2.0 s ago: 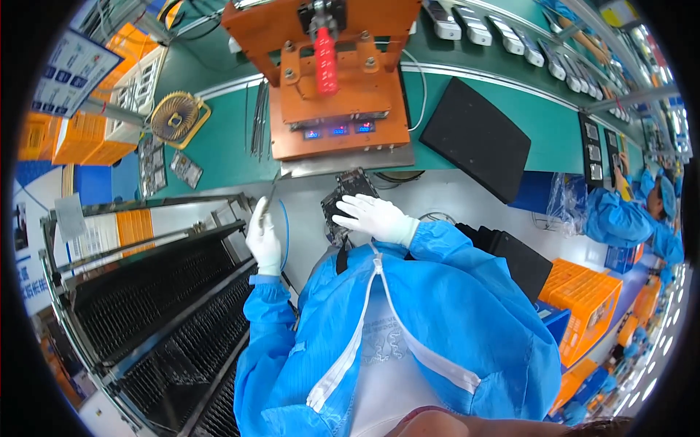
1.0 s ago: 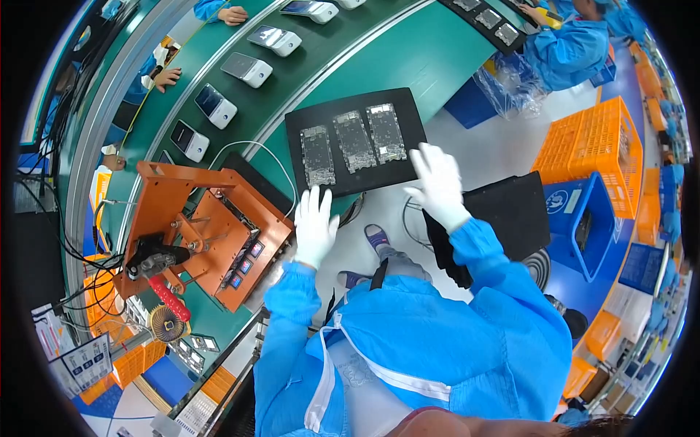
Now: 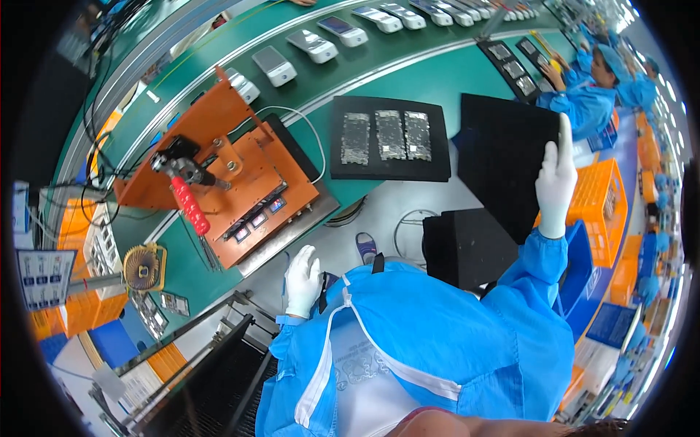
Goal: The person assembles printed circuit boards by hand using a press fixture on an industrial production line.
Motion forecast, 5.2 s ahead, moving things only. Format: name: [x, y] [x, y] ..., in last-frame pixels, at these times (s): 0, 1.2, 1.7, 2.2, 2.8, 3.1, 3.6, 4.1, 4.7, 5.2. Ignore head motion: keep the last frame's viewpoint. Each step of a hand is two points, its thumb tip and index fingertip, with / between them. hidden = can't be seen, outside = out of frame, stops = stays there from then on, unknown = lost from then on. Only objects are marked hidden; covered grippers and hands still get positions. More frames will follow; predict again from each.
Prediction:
three-board circuit panel: hidden hidden hidden hidden outside outside [251, 317] [349, 191] [369, 178] [359, 189]
black foam sheet: [507, 158] [413, 122] [400, 130] stops
left hand: [319, 262]/[313, 249] [300, 306]/[289, 300] outside outside outside outside [235, 364]/[230, 349] [242, 245]/[193, 224] [215, 208]/[202, 187] [213, 209]/[197, 190]
right hand: [547, 143]/[558, 115] [464, 105]/[463, 94] [317, 222]/[299, 221] [300, 273]/[284, 279] [302, 272]/[287, 277] [303, 284]/[288, 288] [287, 287]/[278, 283] [393, 197]/[385, 188] [406, 190]/[405, 173] [389, 206]/[390, 184]

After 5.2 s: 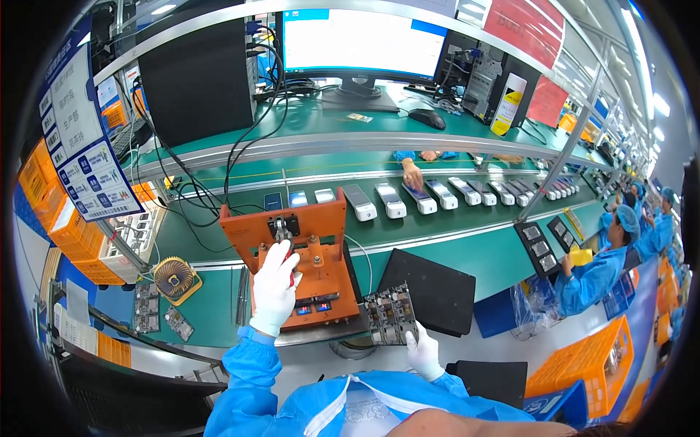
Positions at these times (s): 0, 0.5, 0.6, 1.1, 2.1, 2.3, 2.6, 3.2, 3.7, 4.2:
red toggle clamp handle: [290, 265] [274, 181] [278, 188] stops
three-board circuit panel: hidden [303, 294] [303, 294] [303, 297] [258, 345] [253, 359] [286, 361] [297, 350] [297, 344] [295, 344]
three-board circuit panel: [390, 316] [408, 300] [413, 303] [399, 296] [351, 294] [317, 296] [302, 296] stops
left hand: [295, 274]/[297, 255] [271, 186]/[266, 180] [265, 212]/[260, 202] [271, 304]/[262, 294] [215, 357]/[222, 353] [211, 366]/[214, 362] [273, 361]/[270, 359] [285, 344]/[283, 342] [285, 334]/[284, 332] [283, 333]/[282, 332]
right hand: [409, 334]/[415, 319] [452, 315]/[450, 303] [457, 320]/[454, 309] [433, 318]/[430, 307] [382, 311]/[384, 301] [350, 301]/[350, 291] [336, 292]/[335, 281] stops

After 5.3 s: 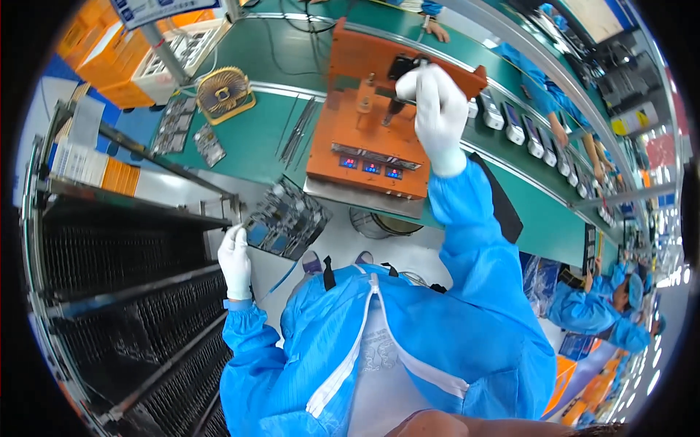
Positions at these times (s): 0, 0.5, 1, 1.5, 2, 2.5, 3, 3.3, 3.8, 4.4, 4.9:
red toggle clamp handle: [422, 90] [406, 108] stops
three-board circuit panel: [287, 219] [302, 189] [336, 195] [330, 190] [327, 212] [339, 217] [357, 210] [334, 197] [326, 194] hidden hidden
small circuit board: hidden hidden hidden hidden hidden hidden hidden hidden hidden [290, 208] [398, 209]
small circuit board: hidden hidden hidden hidden hidden hidden hidden hidden hidden [329, 240] [473, 219]
small circuit board: hidden hidden hidden hidden hidden hidden hidden hidden hidden [358, 223] [479, 231]
left hand: [244, 231]/[247, 226] [231, 210]/[246, 200] [295, 196]/[300, 190] [295, 183]/[295, 180] [295, 194]/[298, 192] [291, 186]/[294, 179] [302, 203]/[318, 192] [309, 193]/[310, 185] [310, 196]/[310, 189] [285, 236]/[289, 219] [375, 232]/[392, 215]
right hand: [416, 75]/[404, 87] [324, 232]/[306, 196] [366, 203]/[354, 186] [361, 203]/[350, 189] [352, 233]/[336, 211] [372, 240]/[357, 218] [372, 193]/[369, 177] [349, 211]/[342, 187] [344, 210]/[334, 187] [348, 256]/[330, 239] [485, 246]/[489, 229]

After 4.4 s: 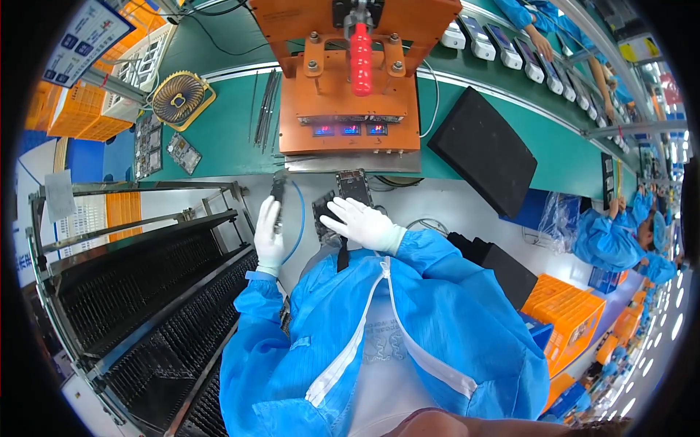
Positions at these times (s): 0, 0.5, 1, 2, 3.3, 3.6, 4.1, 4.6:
black foam sheet: [507, 276] [507, 276] [507, 276] [517, 286] [485, 155] [490, 155] stops
small circuit board: [278, 192] [391, 173] [478, 128] [478, 128] hidden hidden hidden hidden
small circuit board: [326, 216] [481, 169] [504, 153] [504, 153] hidden hidden hidden hidden
small circuit board: [353, 191] [490, 182] [518, 173] [518, 173] hidden hidden hidden hidden
thin circuit panel edge strip: hidden hidden hidden hidden [235, 130] [252, 100] hidden hidden
left hand: [280, 222]/[279, 204] [369, 204]/[385, 182] [453, 164]/[473, 142] [283, 176]/[279, 158] [226, 174]/[221, 172] [242, 142]/[237, 140] [277, 169]/[263, 166] [204, 371]/[193, 387]
right hand: [349, 229]/[326, 216] [499, 199]/[501, 180] [493, 208]/[519, 191] [500, 267]/[518, 259] [536, 173]/[540, 170] [543, 175]/[548, 175] [427, 180]/[425, 158] [360, 196]/[346, 190]

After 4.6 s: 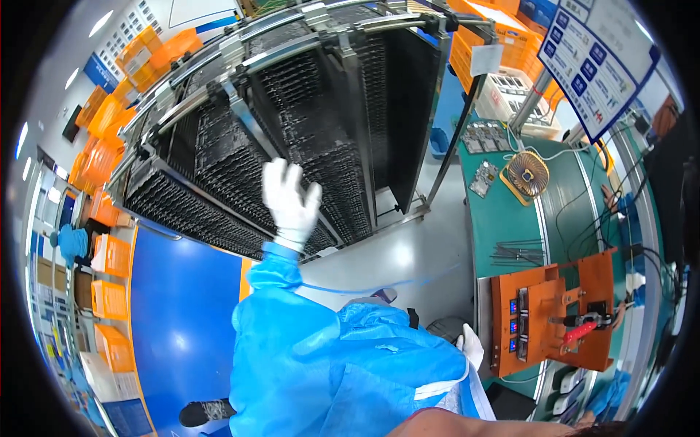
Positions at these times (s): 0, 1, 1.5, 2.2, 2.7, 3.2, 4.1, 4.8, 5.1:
red toggle clamp handle: [581, 331] [581, 331] [581, 331] [580, 330] [579, 329] [586, 335] [629, 306] stops
three-board circuit panel: hidden hidden hidden hidden hidden hidden [521, 317] [519, 323] [504, 315]
three-board circuit panel: hidden [355, 236] [497, 345] [501, 406] [503, 407] [501, 430] [505, 429] [507, 414] [509, 406]
left hand: [318, 190]/[300, 170] [297, 236]/[306, 223] [490, 302]/[502, 286] [561, 335]/[583, 340] [561, 334]/[582, 336] [578, 339]/[598, 336] [518, 284]/[522, 272] [524, 288]/[525, 290] [493, 279]/[493, 282]
right hand: [462, 338]/[466, 327] [438, 322]/[456, 299] [476, 382]/[478, 370] [462, 430]/[469, 424] [469, 434]/[476, 428] outside outside outside [475, 434]/[482, 433]

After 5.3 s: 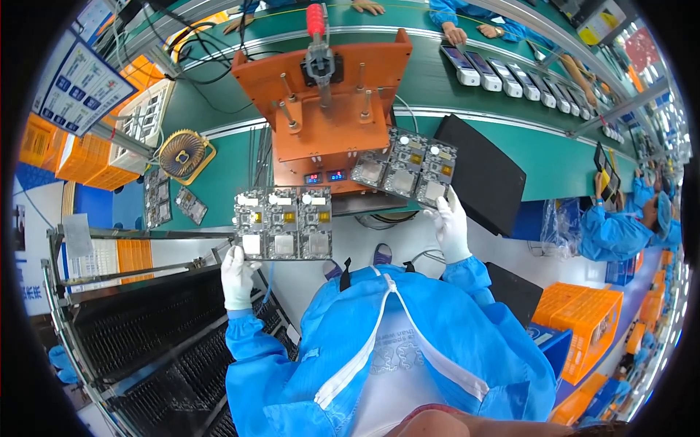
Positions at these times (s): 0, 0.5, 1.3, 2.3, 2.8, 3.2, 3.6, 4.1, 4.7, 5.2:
red toggle clamp handle: [315, 20] [315, 20] [315, 20] [315, 20] [326, 110] [333, 112] stops
three-board circuit panel: [283, 224] [316, 239] [325, 225] [322, 236] [277, 249] [269, 231] [310, 217] [312, 213] [322, 229] [342, 203]
three-board circuit panel: [404, 167] [340, 164] [336, 164] [332, 163] hidden hidden hidden hidden hidden hidden
left hand: [239, 249]/[248, 243] [298, 238]/[295, 236] [310, 214]/[308, 211] [304, 236]/[304, 233] [248, 271]/[250, 265] [230, 270]/[236, 258] [266, 232]/[262, 223] [288, 221]/[288, 216] [281, 217]/[284, 215] [276, 238]/[285, 221]
right hand: [443, 196]/[446, 183] [384, 160]/[383, 146] [380, 156]/[381, 146] [337, 58]/[345, 27] [306, 121]/[307, 127] [304, 261]/[273, 235] [328, 222]/[314, 212] [331, 217]/[318, 209] [353, 244]/[326, 231] [356, 199]/[351, 181]

